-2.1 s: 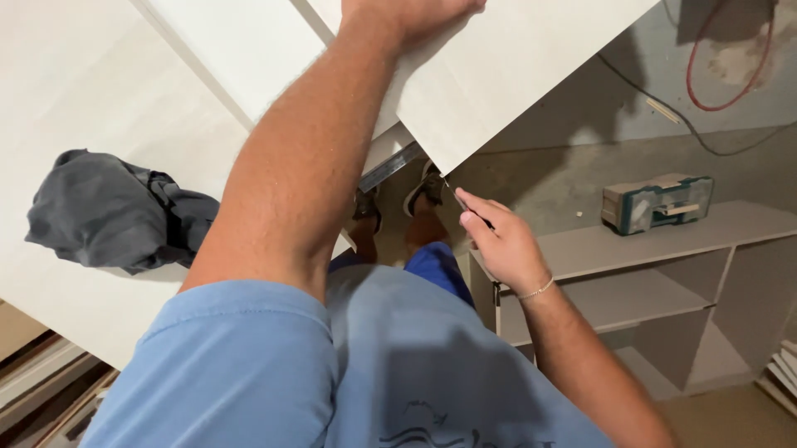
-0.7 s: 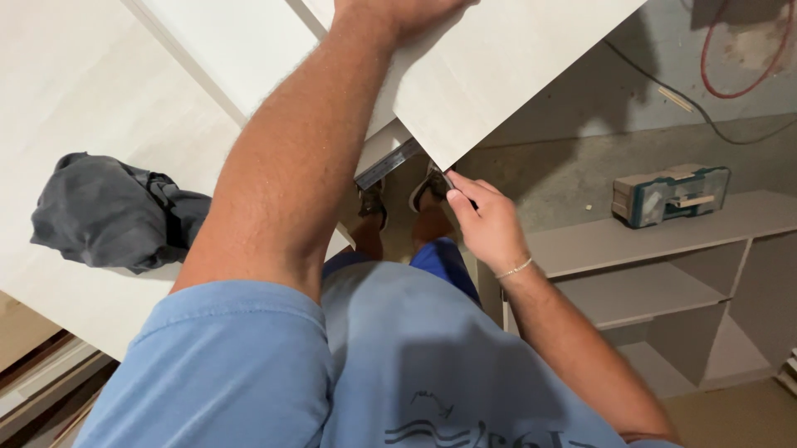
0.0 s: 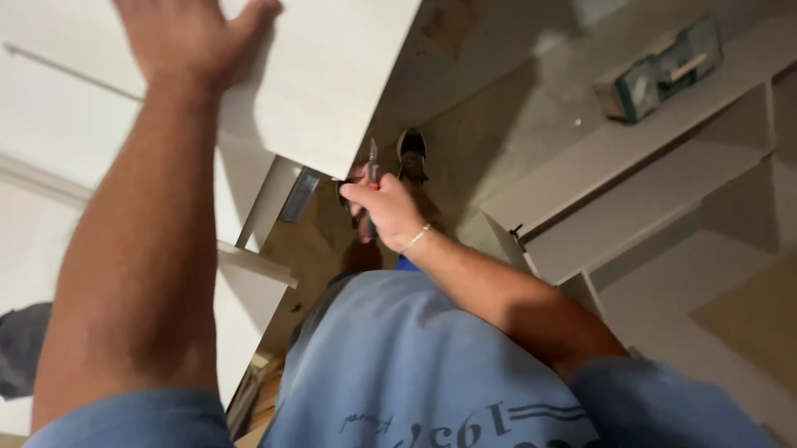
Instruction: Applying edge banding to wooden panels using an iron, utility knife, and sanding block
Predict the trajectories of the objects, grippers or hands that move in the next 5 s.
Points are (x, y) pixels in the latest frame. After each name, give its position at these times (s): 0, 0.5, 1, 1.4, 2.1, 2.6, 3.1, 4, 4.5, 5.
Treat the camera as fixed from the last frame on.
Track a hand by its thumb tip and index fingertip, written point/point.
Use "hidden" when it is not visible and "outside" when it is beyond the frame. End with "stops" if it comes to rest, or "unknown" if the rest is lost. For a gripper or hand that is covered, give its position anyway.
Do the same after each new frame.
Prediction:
orange and black utility knife: (371, 189) (370, 203) (370, 197) (365, 180) (365, 188) (411, 219) (431, 18) outside stops
pink and white clothes iron: hidden hidden hidden hidden hidden hidden outside outside hidden (515, 27)
right hand: (345, 189)/(357, 199) (345, 179)/(351, 203) (347, 190)/(350, 193) (335, 186)/(352, 193) (337, 185)/(356, 195) (385, 212)/(388, 215) (425, 55)/(424, 15) outside outside (552, 91)/(552, 66)

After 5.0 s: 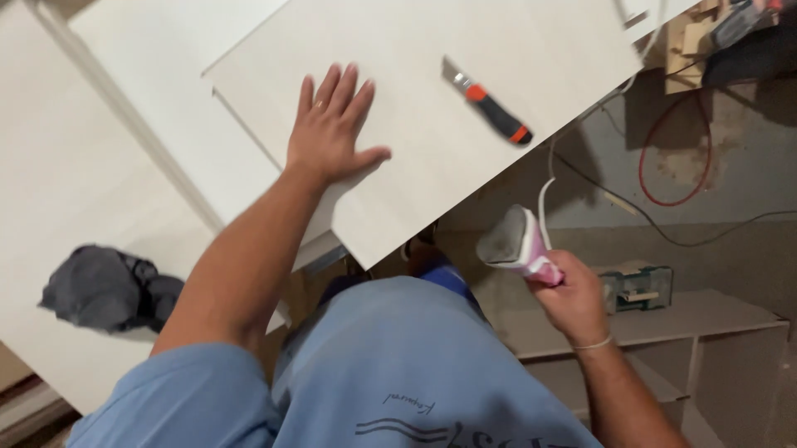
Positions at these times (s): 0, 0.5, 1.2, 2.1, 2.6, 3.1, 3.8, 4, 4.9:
pink and white clothes iron: (518, 246) (407, 290) (381, 284) (377, 284) (378, 282) (383, 284) (382, 281) (382, 282) (500, 276)
right hand: (530, 279)/(536, 265) (422, 321)/(437, 306) (396, 317)/(416, 301) (394, 316)/(415, 306) (396, 314)/(416, 299) (394, 318)/(420, 311) (399, 314)/(421, 310) (396, 316)/(415, 308) (506, 287)/(521, 290)

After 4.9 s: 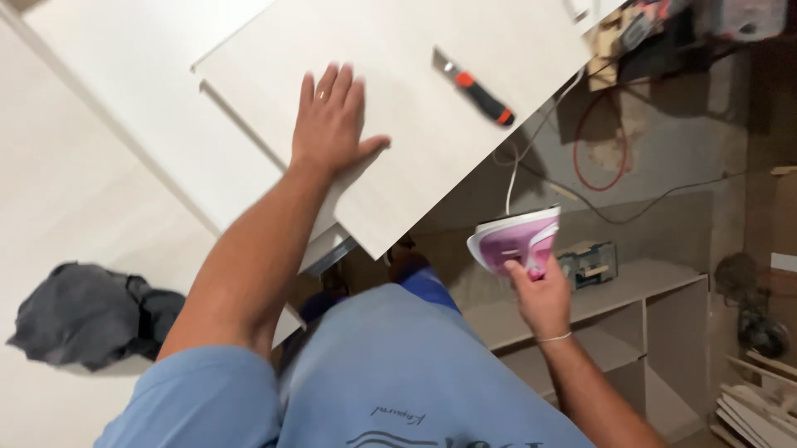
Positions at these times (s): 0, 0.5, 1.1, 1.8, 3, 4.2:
pink and white clothes iron: (516, 244) (635, 70) outside hidden outside outside
left hand: (391, 139)/(361, 76) (383, 264)/(364, 206) (400, 256)/(363, 216) (392, 261)/(363, 237) (391, 259)/(357, 222) (384, 259)/(367, 219)
right hand: (510, 262)/(522, 263) (671, 72)/(677, 79) outside unknown

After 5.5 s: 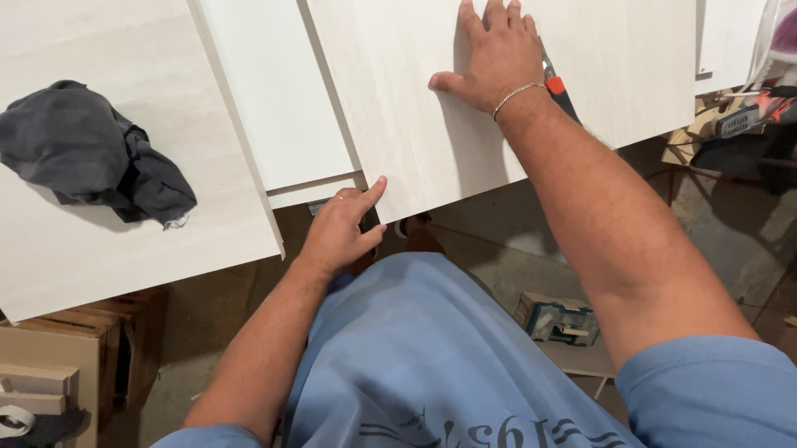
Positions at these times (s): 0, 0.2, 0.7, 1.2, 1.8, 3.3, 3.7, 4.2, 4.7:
black and red sandpaper sheet: hidden hidden hidden hidden hidden outside outside outside (553, 95)
left hand: (382, 229)/(383, 180) (380, 228)/(384, 179) (377, 227)/(379, 178) (382, 225)/(376, 179) (444, 202)/(429, 151) (433, 209)/(423, 137) (450, 193)/(435, 134) (439, 201)/(432, 136) (528, 93)/(519, 87)
right hand: (429, 81)/(468, 1) (429, 80)/(468, 1) (425, 92)/(457, 7) outside (745, 358)/(718, 335) outside outside outside (575, 138)/(572, 131)

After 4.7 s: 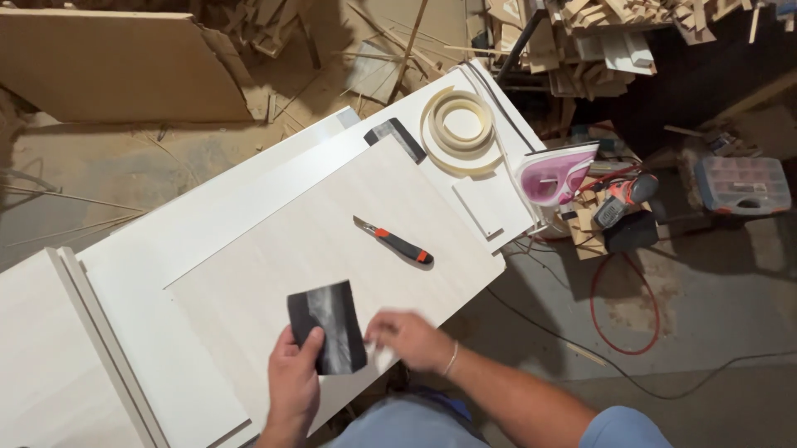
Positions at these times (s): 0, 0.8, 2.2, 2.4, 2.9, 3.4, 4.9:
black and red sandpaper sheet: (327, 329) (318, 387) outside outside (431, 411) (503, 300) (301, 432)
small white wooden block: (477, 208) (443, 257) outside outside (415, 444) (495, 279) (298, 416)
left hand: (317, 330)/(319, 323) (301, 380)/(311, 371) outside outside (357, 416)/(371, 375) (325, 336)/(313, 294) (283, 321)/(261, 278)
right hand: (382, 337)/(377, 332) (437, 263)/(445, 232) outside outside (426, 407)/(448, 392) (488, 313)/(504, 297) (310, 439)/(311, 430)

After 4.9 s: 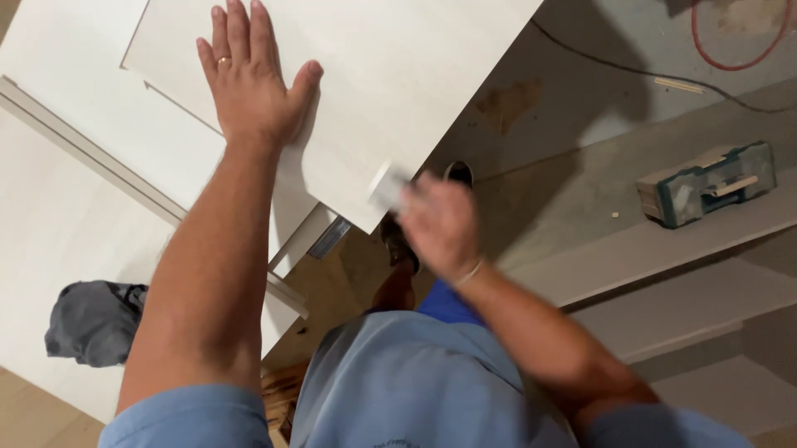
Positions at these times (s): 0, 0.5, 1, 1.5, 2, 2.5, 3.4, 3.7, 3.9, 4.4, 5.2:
black and red sandpaper sheet: (396, 192) (383, 216) (358, 246) (493, 61) (413, 185) outside outside outside outside (429, 179) (496, 69)
small white wooden block: (382, 183) (360, 208) (340, 240) (483, 39) (394, 181) outside outside outside outside (412, 166) (478, 52)
left hand: (315, 61)/(256, 2) (318, 58)/(262, 2) (321, 58)/(266, 7) (318, 55)/outside (321, 69)/(260, 5) (317, 80)/(253, 16) (315, 83)/(253, 20) (317, 80)/(253, 19) (315, 84)/(251, 21) (316, 81)/(257, 14) (319, 88)/(257, 19)
right hand: (406, 206)/(406, 190) (389, 227)/(386, 210) (367, 256)/(369, 250) (484, 99)/(494, 65) (421, 192)/(424, 181) outside outside outside outside (426, 187)/(431, 190) (491, 93)/(502, 68)

